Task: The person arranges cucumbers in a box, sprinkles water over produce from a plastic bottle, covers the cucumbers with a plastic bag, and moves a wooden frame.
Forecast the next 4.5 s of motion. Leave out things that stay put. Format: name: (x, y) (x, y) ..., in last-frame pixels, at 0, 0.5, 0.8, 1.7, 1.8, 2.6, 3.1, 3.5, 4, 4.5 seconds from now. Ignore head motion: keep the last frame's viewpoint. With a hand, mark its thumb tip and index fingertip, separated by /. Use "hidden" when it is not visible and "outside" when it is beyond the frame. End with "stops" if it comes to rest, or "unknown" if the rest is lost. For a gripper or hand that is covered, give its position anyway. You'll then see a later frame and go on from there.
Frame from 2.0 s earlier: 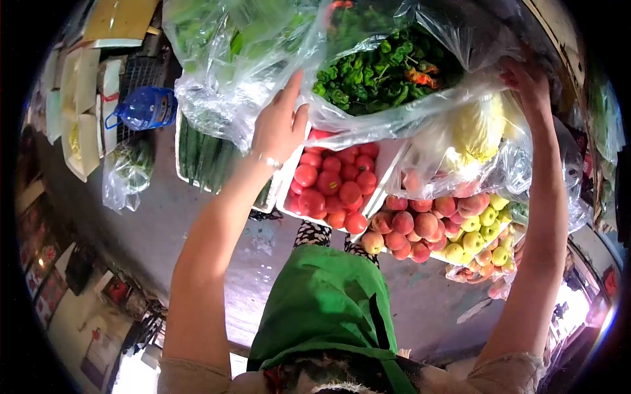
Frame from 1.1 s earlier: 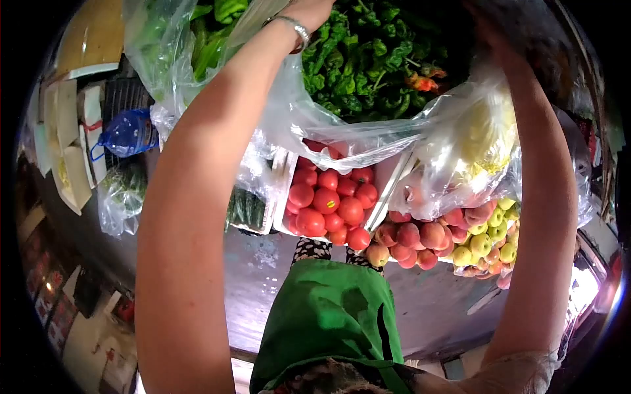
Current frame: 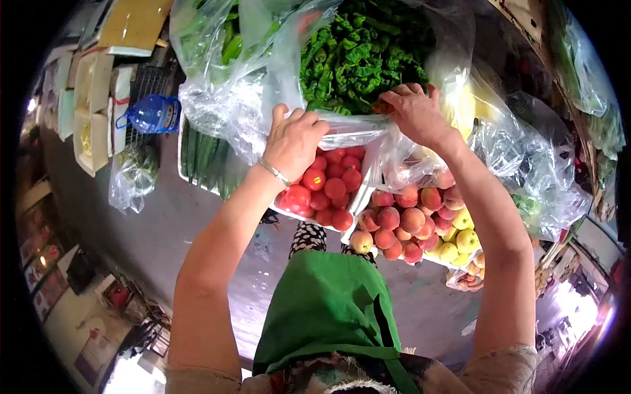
plastic bag of small dark green peppers: (365, 61) (359, 67) (282, 85) stops
crumpled clear plastic bag: (222, 106) (222, 106) (222, 106) (222, 106) (222, 106) (222, 106) (222, 106) (222, 106) (222, 106) (235, 112)
left hand: (308, 140)/(322, 132) (289, 224)/(292, 209) (302, 235)/(305, 220) (273, 326)/(265, 302) (277, 327)/(268, 304) (271, 349)/(259, 332) (223, 338)/(216, 322) (200, 323)/(197, 307) (163, 277)/(162, 260) (142, 255)/(141, 239)
right hand: (397, 110)/(384, 91) (398, 242)/(387, 223) (381, 285)/(376, 270) (314, 326)/(319, 307) (310, 336)/(312, 318) (310, 339)/(311, 323) (260, 323)/(265, 309) (207, 286)/(209, 272) (206, 157)/(216, 134) (233, 157)/(241, 153)

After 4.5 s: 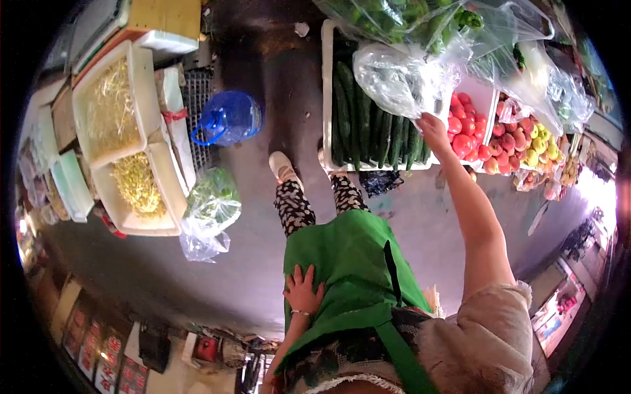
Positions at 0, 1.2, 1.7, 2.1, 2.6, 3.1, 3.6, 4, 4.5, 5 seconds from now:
plastic bag of large light green peppers: (414, 20) (414, 20) (414, 20) outside outside outside outside outside stops
crumpled clear plastic bag: (404, 81) (389, 96) (387, 49) (342, 25) (367, 13) (355, 22) (370, 39) stops
long dark green cucumber: hidden hidden hidden hidden (415, 118) (415, 118) (414, 116) (415, 114) (433, 116) (440, 126)
left hand: (319, 285)/(308, 268) (377, 87)/(382, 76) (341, 4)/outside outside outside outside outside (260, 19)/outside (269, 114)/(283, 90) (274, 115)/(289, 92)
right hand: (421, 123)/(421, 118) (395, 170)/(398, 160) (432, 80)/(432, 83) (427, 44)/(401, 40) (414, 5)/(410, 8) (409, 25)/(409, 36) (415, 136)/(427, 137) (415, 143)/(427, 141) (427, 140)/(437, 139) (385, 138)/(400, 135)

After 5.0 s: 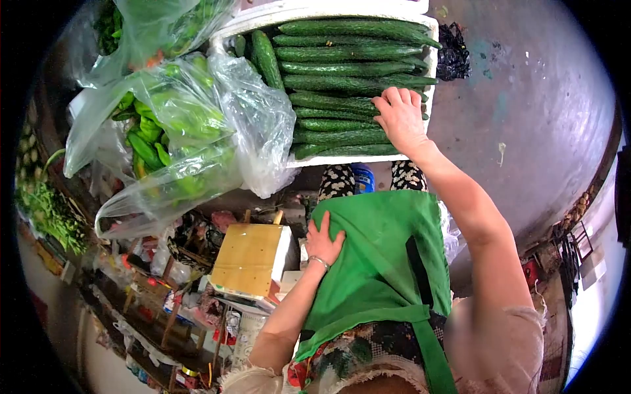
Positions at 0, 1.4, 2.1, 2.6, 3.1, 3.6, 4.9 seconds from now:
long dark green cucumber: (347, 103) (352, 87) (342, 63) (350, 60) stops
long dark green cucumber: hidden hidden (351, 114) (343, 113) (339, 112) (337, 77) (356, 88)
right hand: (381, 117)/(377, 98) (400, 142)/(395, 123) (386, 75)/(385, 59) (380, 128)/(377, 109) (387, 127)/(380, 110) (379, 83)/(375, 71) (402, 123)/(390, 115)

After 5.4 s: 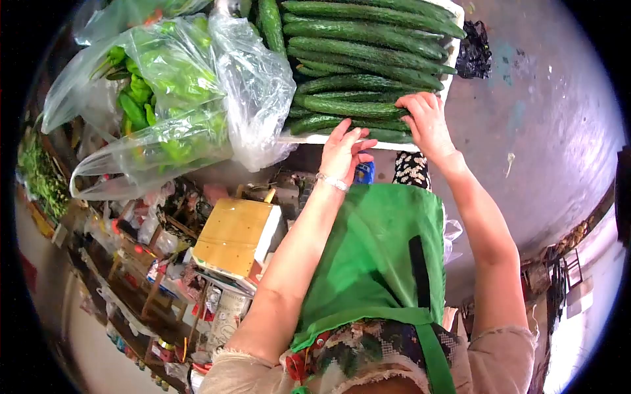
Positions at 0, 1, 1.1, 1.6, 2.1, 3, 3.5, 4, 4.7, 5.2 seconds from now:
crumpled clear plastic bag: (253, 91) (253, 91) (253, 91) (253, 91) (253, 91) (253, 91) (253, 91) (237, 82) (239, 77) (235, 72)
long dark green cucumber: (347, 123) (376, 118) (373, 119) (371, 125) (370, 72) (364, 77) stops
long dark green cucumber: (353, 107) (356, 80) (356, 80) (355, 88) (347, 89) stops
long dark green cucumber: hidden hidden hidden hidden (367, 128) (354, 128) (361, 95) (343, 57) stops
left hand: (357, 130)/(347, 121) (352, 82)/(351, 87) (354, 80)/(352, 86) (351, 89)/(351, 92) (309, 110)/(300, 96) (328, 136)/(335, 123) (325, 116)/(308, 88) (269, 125)/(254, 94) (275, 118)/(256, 102) (266, 127)/(254, 106)
right hand: (410, 115)/(402, 102) (408, 123)/(406, 110) (402, 129)/(402, 112) (412, 141)/(412, 122) (429, 104)/(432, 84) (371, 148)/(365, 124) (412, 119)/(411, 98) (388, 74)/(381, 49) (324, 132)/(321, 119) (270, 98)/(281, 93)

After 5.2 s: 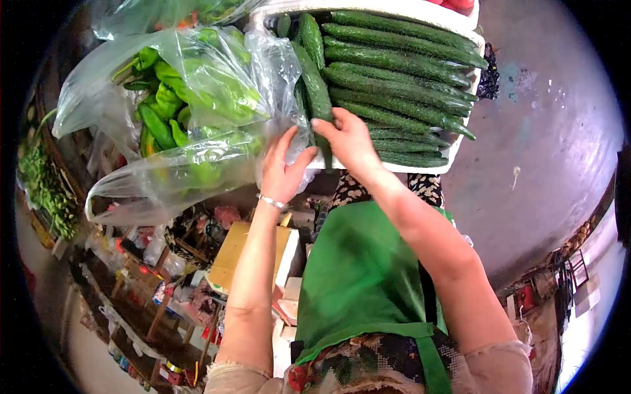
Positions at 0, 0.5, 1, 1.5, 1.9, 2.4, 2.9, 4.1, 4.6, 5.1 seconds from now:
crumpled clear plastic bag: (276, 94) (281, 86) (282, 87) (266, 98) (267, 94) (273, 107) (267, 134) (294, 134) (305, 124) (303, 126)
long dark green cucumber: (317, 97) (387, 49) (392, 45) (392, 45) (392, 45) (392, 45) (392, 45) hidden hidden hidden
long dark green cucumber: (312, 47) (312, 47) (312, 47) (312, 69) (311, 72) (382, 71) (389, 73) (389, 73) hidden hidden
long dark green cucumber: hidden hidden hidden hidden hidden (300, 86) (300, 86) (385, 31) (359, 62) (366, 65)
left hand: (310, 153)/(296, 131) (316, 152)/(300, 124) (324, 136)/(310, 101) (302, 157)/(264, 117) (298, 160)/(266, 119) (268, 167)/(280, 136) (231, 180)/(231, 169) (320, 218)/(327, 189) (334, 185)/(325, 149) (299, 172)/(305, 151)
right hand: (316, 123)/(323, 118) (432, 67)/(426, 40) (406, 79)/(401, 51) (308, 116)/(329, 99) (309, 111)/(326, 100) (441, 93)/(435, 73) (333, 119)/(332, 102) (408, 68)/(395, 29) (397, 81)/(367, 54) (401, 75)/(390, 55)

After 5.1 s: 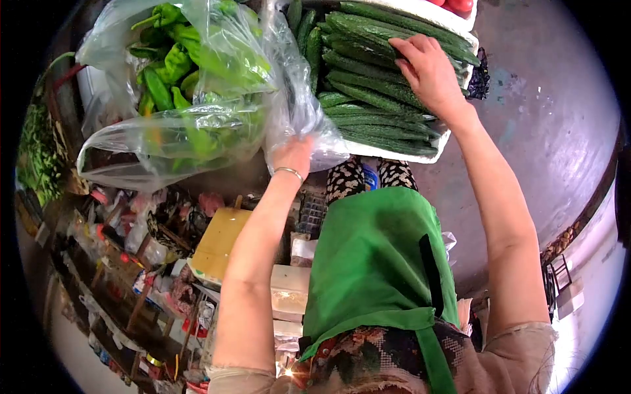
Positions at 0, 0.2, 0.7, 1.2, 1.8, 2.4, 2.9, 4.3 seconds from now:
crumpled clear plastic bag: (299, 108) (283, 116) (267, 128) (269, 137) (274, 138) (272, 139) (267, 141) (286, 127)
long dark green cucumber: (370, 51) (370, 40) (386, 44) stops
long dark green cucumber: hidden hidden (301, 68) (307, 76) (366, 125) (366, 125) (381, 128) hidden
long dark green cucumber: (314, 59) (314, 59) (314, 59) (314, 59) (314, 59) (314, 59) (314, 59) (357, 122)
left hand: (292, 153)/(300, 133) (268, 165)/(267, 152) (227, 186)/(224, 169) (239, 194)/(231, 172) (249, 197)/(243, 176) (248, 200)/(242, 178) (236, 202)/(234, 185) (276, 198)/(278, 178)
right hand: (403, 60)/(395, 41) (404, 53)/(395, 34) (308, 114)/(319, 100) (317, 121)/(329, 109) (420, 140)/(417, 125) (408, 132)/(409, 131) (329, 101)/(335, 83) (391, 139)/(383, 124)

